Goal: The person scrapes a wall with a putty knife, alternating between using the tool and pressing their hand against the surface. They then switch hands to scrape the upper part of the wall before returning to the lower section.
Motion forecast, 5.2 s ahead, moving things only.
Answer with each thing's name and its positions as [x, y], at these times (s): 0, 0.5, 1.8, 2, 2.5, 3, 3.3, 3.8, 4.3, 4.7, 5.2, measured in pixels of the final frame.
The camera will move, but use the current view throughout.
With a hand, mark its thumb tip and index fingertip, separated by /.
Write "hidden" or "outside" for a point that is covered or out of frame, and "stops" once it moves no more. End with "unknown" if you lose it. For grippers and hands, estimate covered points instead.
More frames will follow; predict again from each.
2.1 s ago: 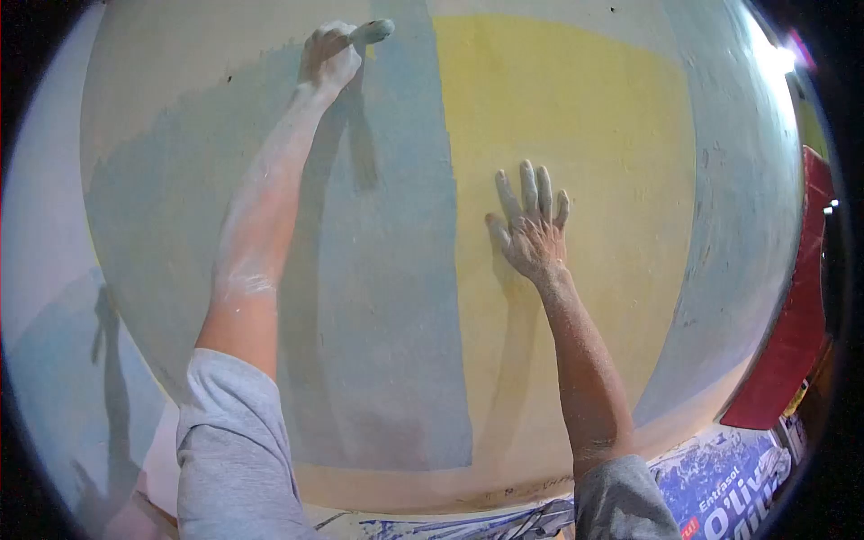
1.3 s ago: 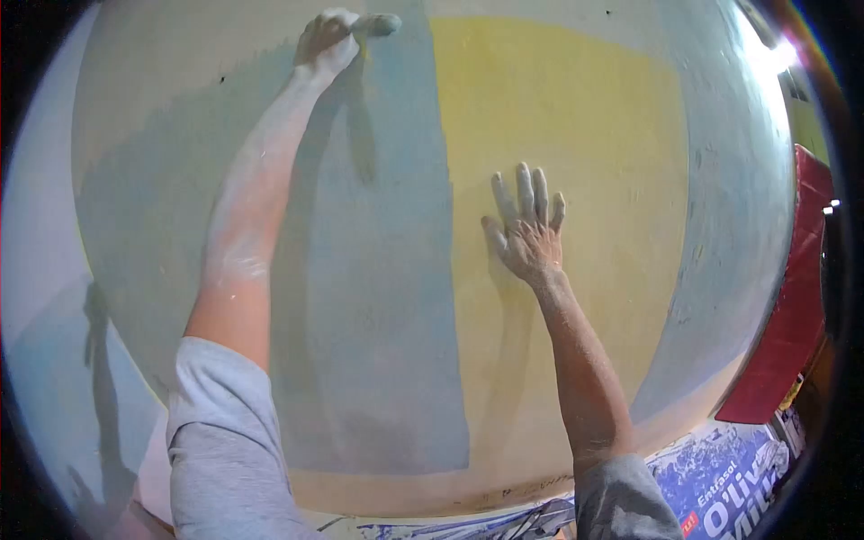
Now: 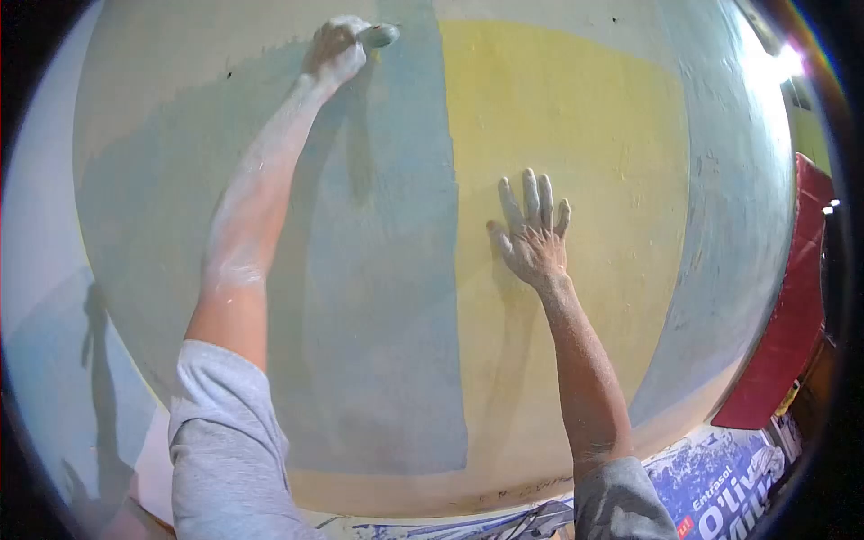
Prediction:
metal putty knife: [374, 36] [378, 43] [349, 53] [351, 34] [383, 85] [400, 71] [384, 46] [373, 40] [377, 82] [375, 46] [408, 59]
left hand: [357, 42]/[369, 36] [360, 37]/[371, 35] [334, 42]/[343, 39] [342, 42]/[350, 39] [366, 73]/[376, 64] [375, 63]/[380, 59] [363, 46]/[371, 45] [358, 44]/[365, 43] [362, 60]/[369, 58] [350, 39]/[363, 36] [378, 54]/[390, 49]

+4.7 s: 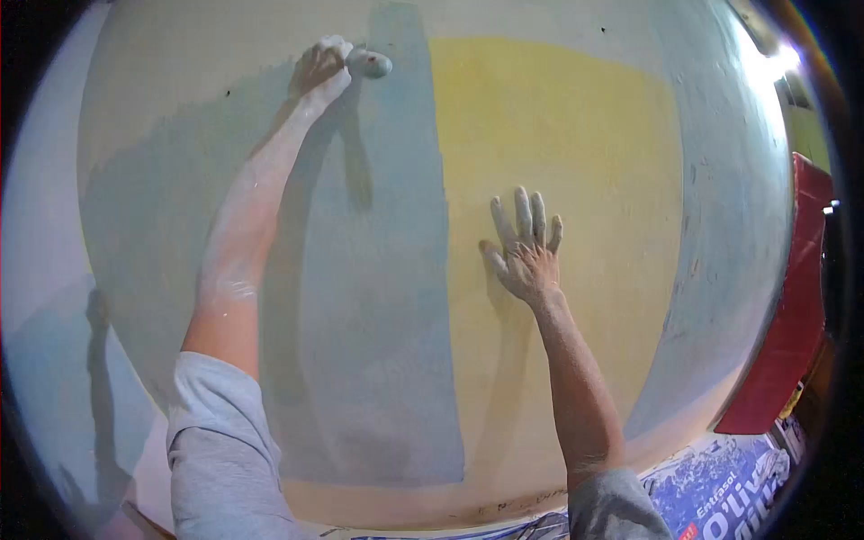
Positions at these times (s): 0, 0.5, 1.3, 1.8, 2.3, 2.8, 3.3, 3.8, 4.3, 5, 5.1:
metal putty knife: [363, 62] [396, 74] [396, 100] [357, 101] [378, 255] [410, 337] [364, 69] [364, 16] [327, 54] [331, 35] [335, 29]
left hand: [339, 56]/[352, 53] [366, 70]/[378, 65] [374, 91]/[385, 82] [332, 82]/[342, 73] [361, 226]/[362, 223] [382, 323]/[380, 313] [288, 194]/[280, 157] [274, 219]/[261, 183] stops

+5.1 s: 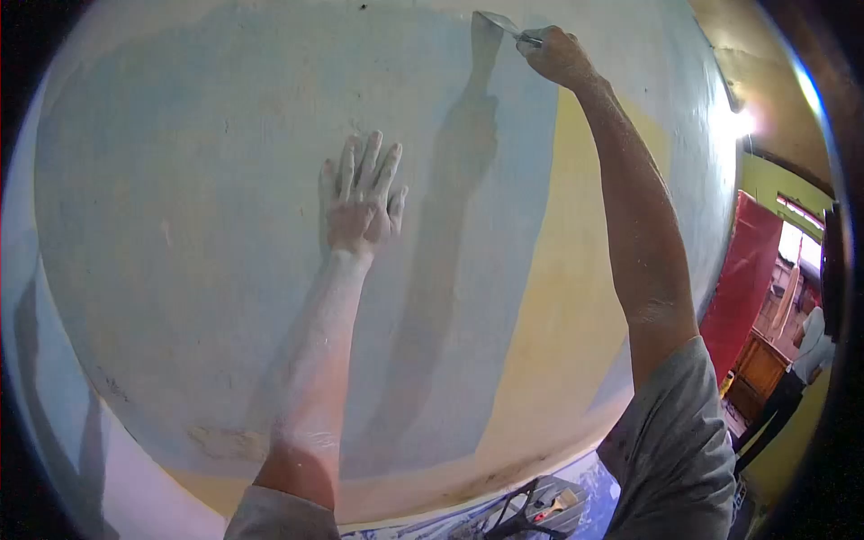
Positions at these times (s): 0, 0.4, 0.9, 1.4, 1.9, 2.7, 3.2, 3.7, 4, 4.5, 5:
metal putty knife: [512, 30] [511, 43] [512, 23] [513, 15] [514, 35] [518, 28] [518, 15] stops
right hand: [524, 50]/[522, 48] [525, 52]/[526, 48] [525, 42]/[525, 39] [524, 28]/[521, 29] [525, 43]/[524, 39] [531, 43]/[529, 38] [530, 30]/[530, 29] [529, 19]/[530, 17] [532, 20]/[534, 22] [527, 17]/[529, 16] [529, 14]/[527, 12]

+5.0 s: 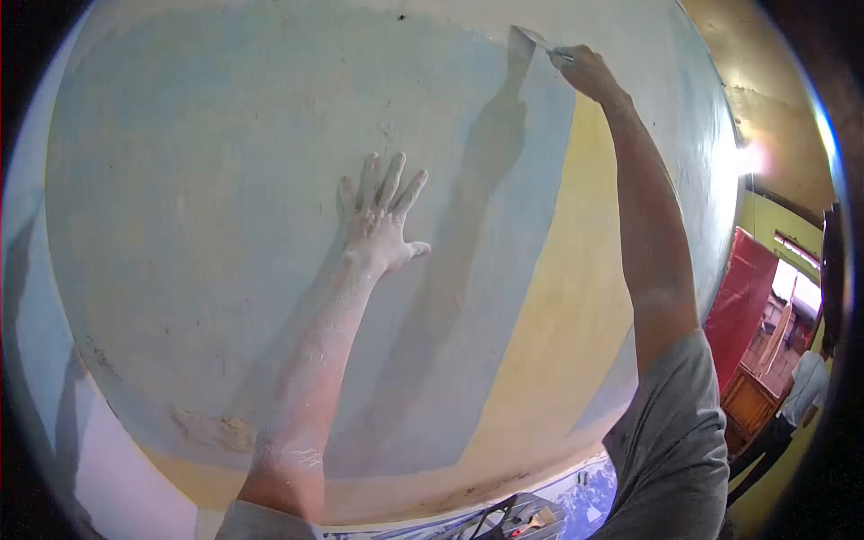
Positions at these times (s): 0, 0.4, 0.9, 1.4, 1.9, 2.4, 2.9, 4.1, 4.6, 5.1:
metal putty knife: [543, 45] [540, 45] [546, 45] [547, 44] [545, 51] [547, 56] [551, 55] [553, 45] [557, 46] [560, 53]
right hand: [553, 52]/[551, 48] [553, 60]/[552, 55] [558, 60]/[557, 58] [555, 55]/[556, 52] [553, 59]/[553, 58] [557, 63]/[559, 68] [561, 68]/[565, 72] [562, 53]/[569, 65] [565, 57]/[565, 62] [573, 64]/[571, 63]

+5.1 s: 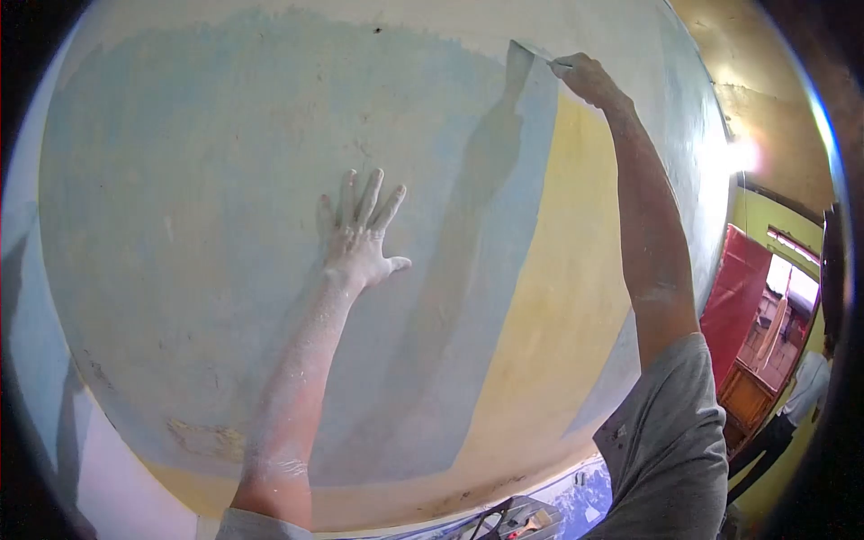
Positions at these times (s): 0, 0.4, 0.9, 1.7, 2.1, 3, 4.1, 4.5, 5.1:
metal putty knife: [541, 57] [543, 51] [567, 62] [562, 61] [561, 61] [555, 49] [526, 13] [519, 15] [509, 23]
right hand: [555, 68]/[553, 67] [555, 63]/[555, 62] [577, 77]/[573, 71] [573, 73]/[567, 68] [571, 72]/[564, 68] [559, 59]/[559, 53] [539, 23]/[541, 21] [519, 19]/[524, 24] [532, 47]/[534, 47]

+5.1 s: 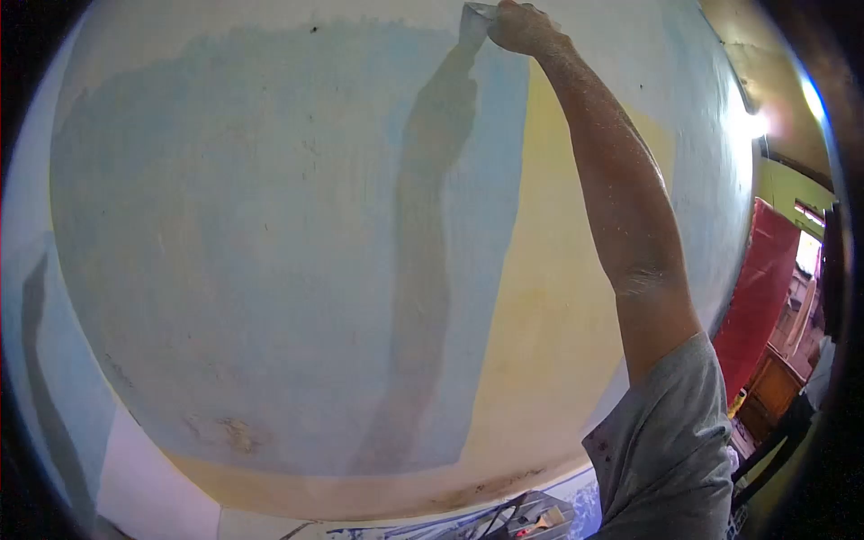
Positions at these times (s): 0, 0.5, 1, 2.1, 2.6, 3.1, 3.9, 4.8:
metal putty knife: [486, 12] [478, 17] [477, 55] [488, 43] [495, 55] [490, 52] [480, 58] [473, 67]
left hand: [366, 506]/[359, 486] [371, 509]/[363, 491] [370, 516]/[361, 499] [365, 519]/[355, 505] [357, 494]/[348, 482] [373, 224]/[363, 188] [368, 232]/[358, 194] unknown
right hand: [518, 37]/[521, 37] [491, 34]/[489, 23] [490, 74]/[483, 53] [505, 66]/[489, 47] [513, 73]/[511, 66] [499, 61]/[502, 59] [493, 72]/[491, 60] [493, 89]/[489, 71]

